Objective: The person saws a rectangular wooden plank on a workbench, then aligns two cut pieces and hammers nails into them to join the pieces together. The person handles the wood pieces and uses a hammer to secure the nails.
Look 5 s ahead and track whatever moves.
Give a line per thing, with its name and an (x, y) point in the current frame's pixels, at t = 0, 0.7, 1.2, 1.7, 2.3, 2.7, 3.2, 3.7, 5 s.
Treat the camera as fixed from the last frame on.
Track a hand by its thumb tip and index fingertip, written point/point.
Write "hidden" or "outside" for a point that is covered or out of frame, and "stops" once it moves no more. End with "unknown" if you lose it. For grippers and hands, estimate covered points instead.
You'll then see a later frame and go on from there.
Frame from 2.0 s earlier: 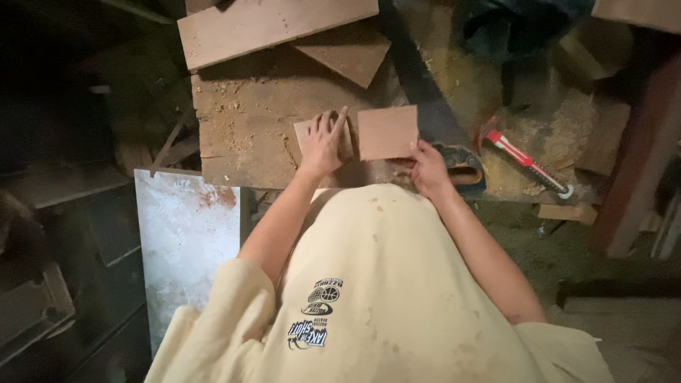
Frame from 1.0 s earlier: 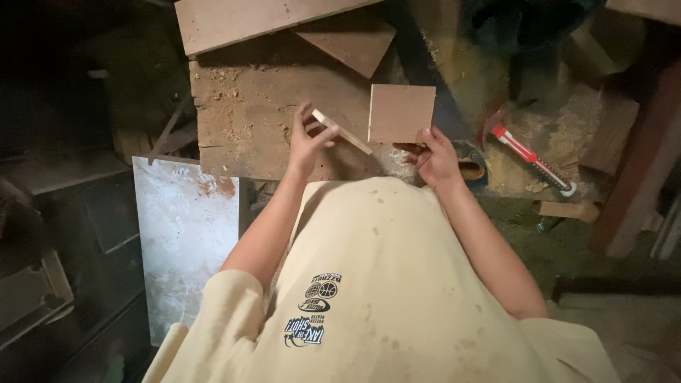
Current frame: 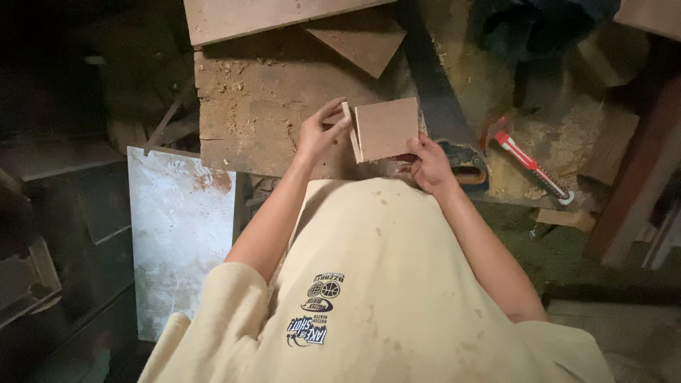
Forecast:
larger rectangular wood piece: (387, 129) (383, 125) (396, 120) (382, 133) (380, 130) (378, 132) (391, 136) (398, 129) (411, 128)
smaller square wood piece: (351, 132) (351, 130) (353, 134) (352, 128) (352, 133) (351, 135) (363, 130) (365, 119) (365, 122)
black plastic bag: (541, 23) (541, 23) (541, 23) (541, 23) (541, 23) (541, 23) (541, 23) (541, 23) outside
left hand: (348, 118)/(341, 97) (351, 122)/(345, 95) (351, 123)/(345, 98) (352, 125)/(346, 96) (357, 132)/(350, 98) (357, 134)/(350, 100) (381, 138)/(363, 96) (376, 138)/(374, 108) (455, 65)/(459, 53)
right hand: (414, 137)/(403, 132) (412, 133)/(400, 128) (414, 133)/(421, 108) (406, 126)/(407, 94) (407, 118)/(404, 87) (406, 120)/(403, 89) (402, 123)/(413, 100) (415, 129)/(421, 109) (527, 28)/(549, 16)

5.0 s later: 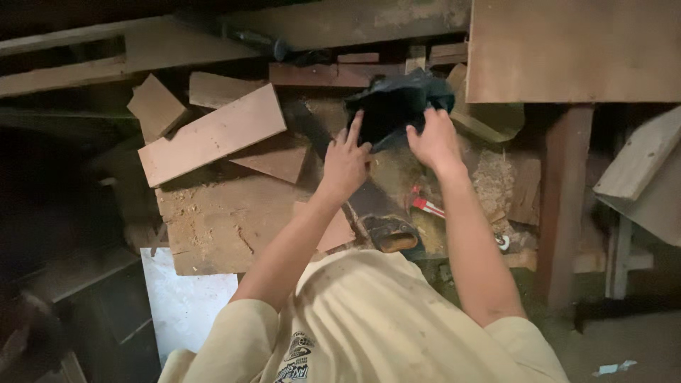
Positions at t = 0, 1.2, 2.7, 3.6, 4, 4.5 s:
larger rectangular wood piece: (334, 230) (334, 230) (334, 230) (334, 230) (314, 223) (311, 225)
black plastic bag: (399, 109) (396, 106) (389, 127) stops
left hand: (362, 161)/(363, 152) (366, 156)/(357, 123) (340, 138)/(343, 133) (331, 215)/(333, 206) (334, 240)/(327, 191) (322, 242)/(297, 190)
right hand: (408, 126)/(423, 114) (386, 117)/(395, 109) (381, 148)/(376, 134) (368, 199)/(366, 187) (364, 207)/(361, 197) (348, 214)/(347, 201)

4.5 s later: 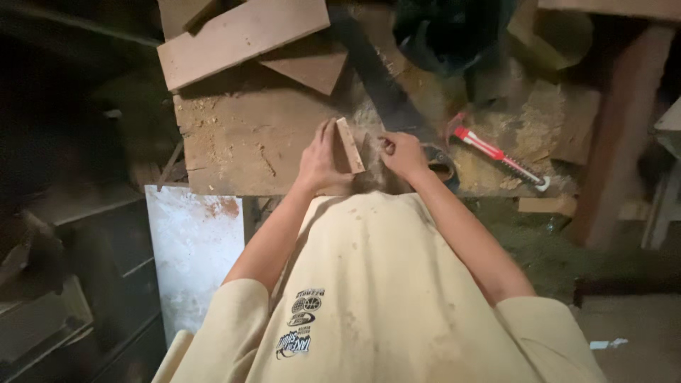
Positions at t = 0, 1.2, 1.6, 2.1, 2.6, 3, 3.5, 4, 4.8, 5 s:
larger rectangular wood piece: (354, 147) (340, 156) (331, 156) (324, 155) (317, 156) stops
smaller square wood piece: (346, 147) (327, 162) (321, 163) (318, 161) (315, 162) (315, 162) (314, 160) (316, 166) stops
left hand: (353, 177)/(332, 118) (330, 194)/(324, 131) (330, 198)/(319, 131) (327, 195)/(316, 129) (327, 196)/(316, 129) (326, 193)/(314, 129) (325, 193)/(314, 129) (300, 155)/(298, 126) (321, 137)/(320, 130) (320, 135)/(317, 126)
right hand: (381, 151)/(381, 137) (369, 191)/(359, 125) (359, 187)/(348, 128) (358, 190)/(344, 128) (352, 188)/(340, 129) stops

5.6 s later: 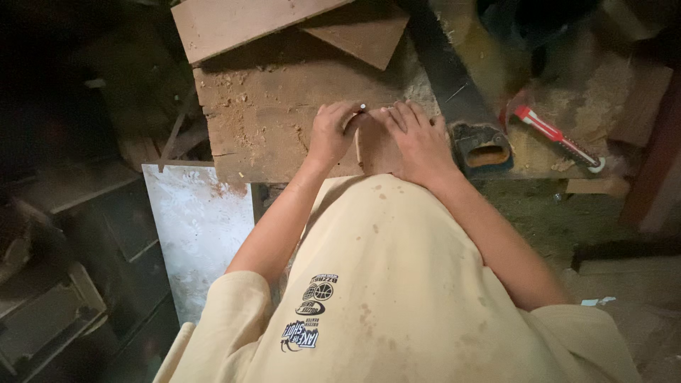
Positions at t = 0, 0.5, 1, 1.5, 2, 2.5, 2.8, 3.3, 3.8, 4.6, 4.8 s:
red claw hammer: (553, 133) (553, 133) (553, 133) (553, 133) (551, 130) (555, 143) (571, 135) (469, 131) (427, 147) (443, 141) (447, 167)
right hand: (393, 175)/(387, 112) (396, 172)/(386, 111) (394, 171)/(385, 109) (414, 160)/(415, 101) (547, 141)/(565, 134) (550, 152)/(566, 144) (561, 143)/(575, 139) (477, 152)/(477, 137) (446, 163)/(444, 142) (462, 162)/(465, 142) (464, 178)/(463, 157)

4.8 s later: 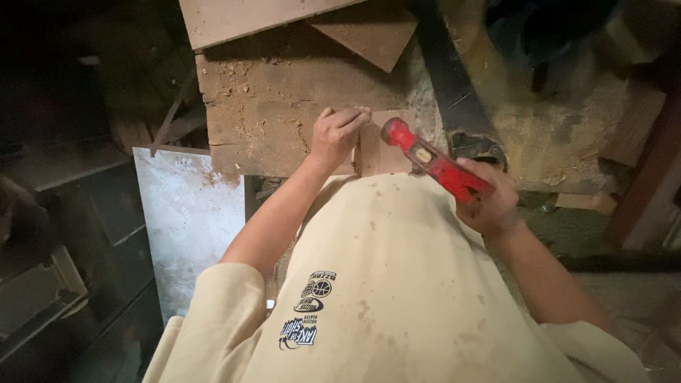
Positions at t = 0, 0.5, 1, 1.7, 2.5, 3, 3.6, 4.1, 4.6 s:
smaller square wood piece: (355, 148) (355, 148) (355, 148) (356, 139) (360, 131) stops
red claw hammer: (447, 172) (459, 174) (430, 138) (431, 127) (435, 119) (433, 119) (431, 115) (428, 115) (425, 113)
left hand: (357, 121)/(367, 114) (359, 122)/(367, 114) (358, 121)/(366, 115) (366, 110)/(368, 100) (363, 174)/(366, 88) (363, 176)/(364, 91) (362, 163)/(347, 106) (355, 149)/(347, 98) (377, 122)/(367, 93)
right hand: (463, 184)/(463, 163) (458, 179)/(453, 167) (441, 163)/(444, 143) (407, 150)/(420, 144) (408, 148)/(423, 140) stops

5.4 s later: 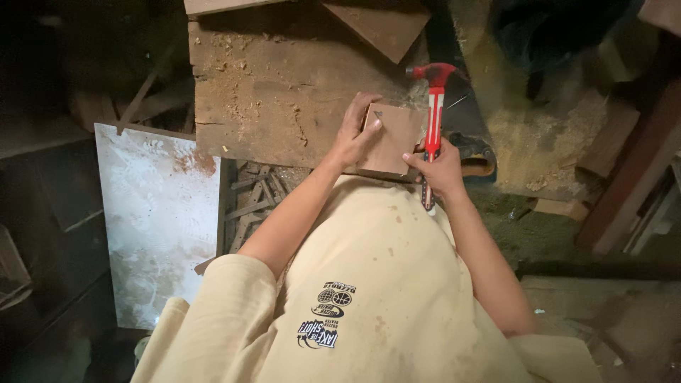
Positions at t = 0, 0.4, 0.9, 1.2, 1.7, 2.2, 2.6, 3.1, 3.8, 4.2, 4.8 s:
larger rectangular wood piece: (388, 138) (390, 139) (393, 137) (394, 140) (390, 138) (403, 111) (387, 93) (377, 83) (373, 90) (376, 86) (376, 84)
smaller square wood piece: (364, 130) (364, 123) (371, 125) (372, 127) (360, 123) (384, 157) stops
red claw hammer: (433, 129) (437, 128) (434, 125) (436, 127) (439, 122) (460, 109) (447, 115) (432, 111) (442, 105) (448, 103) (434, 109)
steel nail: (377, 114) (377, 114) (377, 114) (377, 114) (377, 114) (401, 78) (400, 59) (394, 51) (393, 59) (395, 53) (397, 54)
left hand: (379, 123)/(376, 97) (382, 126)/(366, 92) (375, 116)/(364, 93) (375, 116)/(366, 94) (374, 141)/(360, 115) (380, 124)/(372, 107) (371, 96)/(366, 84) (352, 87)/(345, 82) stops
right hand: (406, 157)/(421, 149) (407, 157)/(423, 147) (407, 156)/(422, 147) (409, 155)/(423, 149) (409, 153)/(426, 143) (419, 133)/(436, 128) (429, 136)/(435, 139) (431, 137)/(438, 134) (434, 122)/(446, 119) (440, 124)/(448, 120) (433, 134)/(443, 133)

